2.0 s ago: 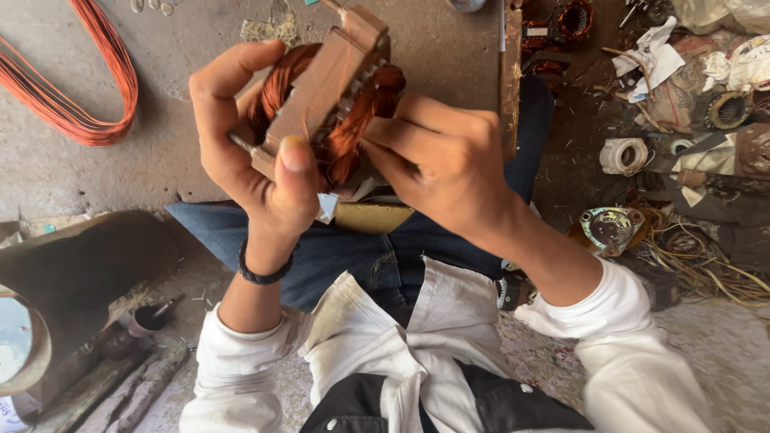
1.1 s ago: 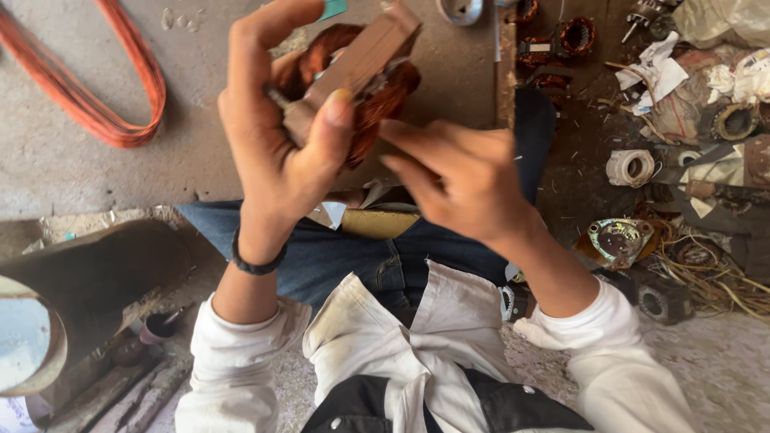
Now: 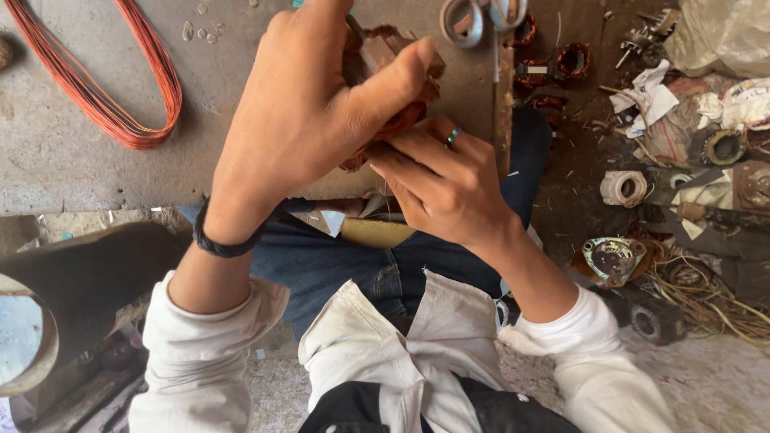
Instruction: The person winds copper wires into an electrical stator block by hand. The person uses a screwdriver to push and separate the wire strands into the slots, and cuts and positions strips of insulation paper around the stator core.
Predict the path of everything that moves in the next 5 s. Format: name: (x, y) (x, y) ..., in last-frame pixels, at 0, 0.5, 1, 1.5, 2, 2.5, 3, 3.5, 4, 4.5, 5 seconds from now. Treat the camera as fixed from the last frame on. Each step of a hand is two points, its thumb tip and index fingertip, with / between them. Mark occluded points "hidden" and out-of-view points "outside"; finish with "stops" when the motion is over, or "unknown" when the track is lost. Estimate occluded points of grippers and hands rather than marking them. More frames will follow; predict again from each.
stator block with copper windings: (387, 90) (385, 94) (351, 81) (372, 92) (366, 94) (343, 100) (365, 103) (364, 116) (319, 168) (322, 131) (324, 138)
left hand: (426, 47)/outside (414, 67)/(390, 24) outside/(331, 13) (408, 67)/(375, 36) (391, 63)/(378, 41) (326, 18)/(340, 19) (404, 88)/(368, 34) (394, 126)/(379, 56) (332, 158)/(330, 92) (274, 49)/(306, 59) (284, 64)/(313, 68)
right hand: (384, 159)/(374, 152) (380, 169)/(378, 152) (358, 161)/(364, 136) (400, 129)/(380, 134) (409, 134)/(389, 129) (364, 160)/(358, 147) (365, 167)/(366, 159) (410, 154)/(381, 167) (419, 190)/(418, 146) (379, 198)/(371, 173) (345, 182)/(322, 178)

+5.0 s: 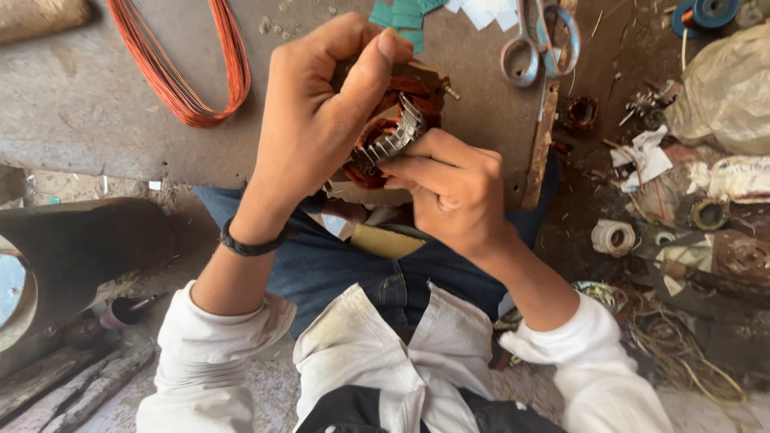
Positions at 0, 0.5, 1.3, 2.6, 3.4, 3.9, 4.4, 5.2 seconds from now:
stator block with copper windings: (395, 120) (396, 123) (406, 102) (424, 122) (401, 123) (391, 132) (391, 132) (390, 106)
red-handled screwdriver: hidden hidden hidden hidden outside outside (545, 19) (476, 224)
left hand: (384, 46)/(398, 58) (386, 46)/(401, 56) (451, 72)/(426, 56) (454, 235)/(396, 170) (369, 93)/(356, 50) (389, 193)/(315, 60) (257, 156)/(252, 151) (424, 150)/(385, 23)
right hand: (398, 166)/(382, 157) (410, 175)/(393, 173) (506, 158)/(530, 85) (433, 217)/(455, 146) (445, 165)/(444, 160) unknown

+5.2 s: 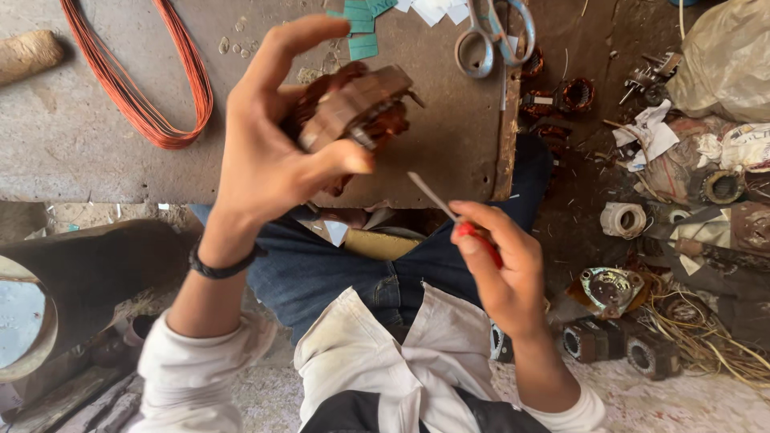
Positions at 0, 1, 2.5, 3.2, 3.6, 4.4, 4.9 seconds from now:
stator block with copper windings: (351, 115) (336, 130) (319, 115) (327, 115) (340, 111) (321, 108) (373, 88)
red-handled screwdriver: (460, 224) (403, 203) (396, 198) (383, 195) (375, 189) (357, 178) (442, 179)
left hand: (380, 161)/(339, 32) (341, 162)/(300, 67) (296, 125)/(287, 44) (298, 103)/(317, 63) (332, 128)/(328, 76) (260, 57)/(281, 37) (394, 50)/(384, 41)
right hand: (460, 235)/(455, 206) (403, 208)/(391, 182) (399, 199)/(390, 175) (377, 194)/(380, 176) (343, 171)/(347, 162) (364, 183)/(366, 182) (447, 179)/(440, 162)

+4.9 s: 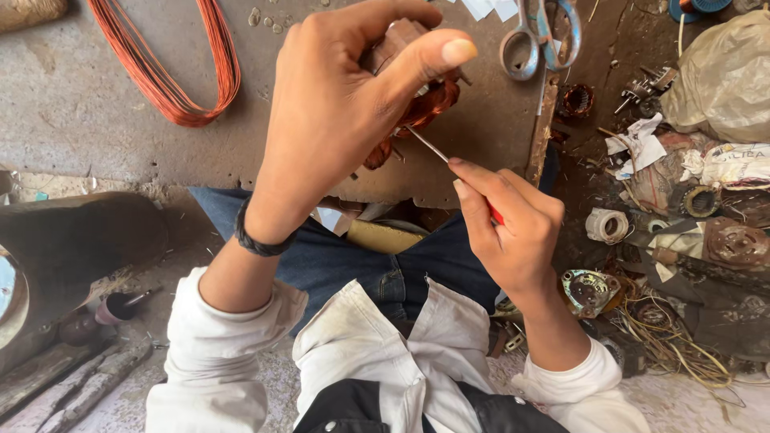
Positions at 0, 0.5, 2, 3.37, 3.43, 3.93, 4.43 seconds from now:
stator block with copper windings: (407, 82) (419, 84) (396, 80) (377, 117) (379, 109) (397, 116) (397, 116)
loop of copper wire: (168, 55) (168, 55) (168, 55) (168, 55) (168, 55) (177, 70) (184, 82)
red-handled screwdriver: (463, 178) (432, 151) (400, 138) outside outside outside outside
left hand: (453, 44)/(431, 35) (486, 57)/(459, 28) (422, 76)/(411, 22) (367, 118)/(313, 49) (376, 107)/(321, 38) unknown
right hand: (466, 179)/(462, 161) (413, 136)/(417, 118) (410, 148)/(409, 138) outside outside (510, 128)/(512, 114) (508, 120)/(506, 110)

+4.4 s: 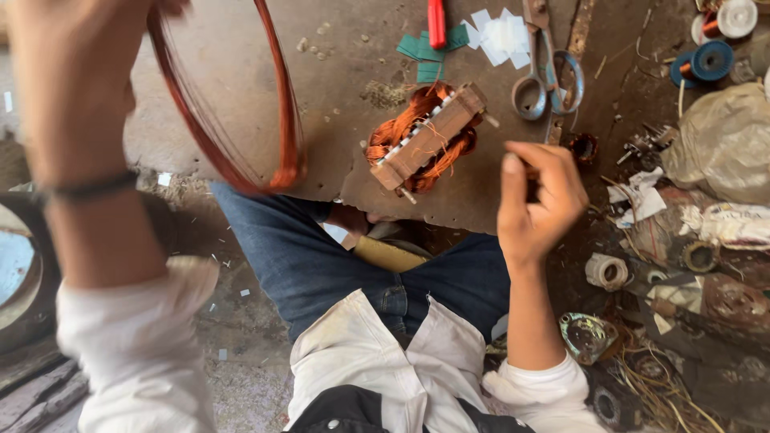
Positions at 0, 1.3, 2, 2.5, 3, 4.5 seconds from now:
stator block with copper windings: (426, 137) (426, 137) (426, 137) (426, 137) (427, 137) (421, 160)
loop of copper wire: (229, 90) (404, 257) (390, 261) (478, 285) (580, 272) (453, 174)
left hand: outside (437, 301)/(433, 279) (302, 226)/(322, 241) (350, 231)/(368, 229) (380, 196)/(344, 105) (362, 130)/(366, 118)
right hand: (515, 153)/(515, 144) (451, 313)/(463, 297) (513, 277)/(463, 254) (461, 266)/(506, 223) (543, 278)/(589, 214) (462, 170)/(464, 165)

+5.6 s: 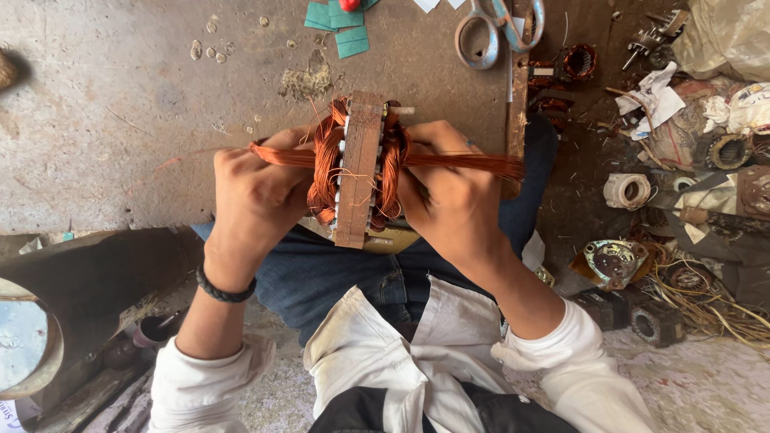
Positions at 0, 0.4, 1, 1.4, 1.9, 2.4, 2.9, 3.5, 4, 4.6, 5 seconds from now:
stator block with copper windings: (359, 168) (363, 167) (362, 169) (361, 159) (320, 157) (310, 171) (317, 170) (317, 163) (321, 146) (315, 136) (313, 144)
loop of copper wire: (415, 160) (418, 150) (420, 148) (415, 168) (394, 166) (377, 179) (381, 182) (382, 180) (383, 162) (380, 153) (385, 140)
white insulation paper piece: hidden hidden hidden hidden hidden hidden (434, 84) (466, 172) (461, 210) (394, 245) (358, 153)
left hand: (319, 170)/(320, 161) (312, 163)/(310, 168) (305, 170)/(300, 179) (308, 215)/(323, 183) (314, 222)/(303, 187) (305, 234)/(299, 189) (309, 230)/(300, 181) (318, 237)/(300, 176) (342, 237)/(310, 167) (340, 235)/(307, 176) (336, 238)/(295, 173)
right hand: (402, 166)/(402, 155) (415, 167)/(413, 158) (407, 166)/(408, 164) (418, 190)/(399, 177) (342, 265)/(365, 202) (428, 54)/(423, 10) (440, 140)/(439, 95) (460, 209)/(471, 188) (469, 212)/(466, 200) (416, 235)/(407, 231) (364, 151)/(362, 143)

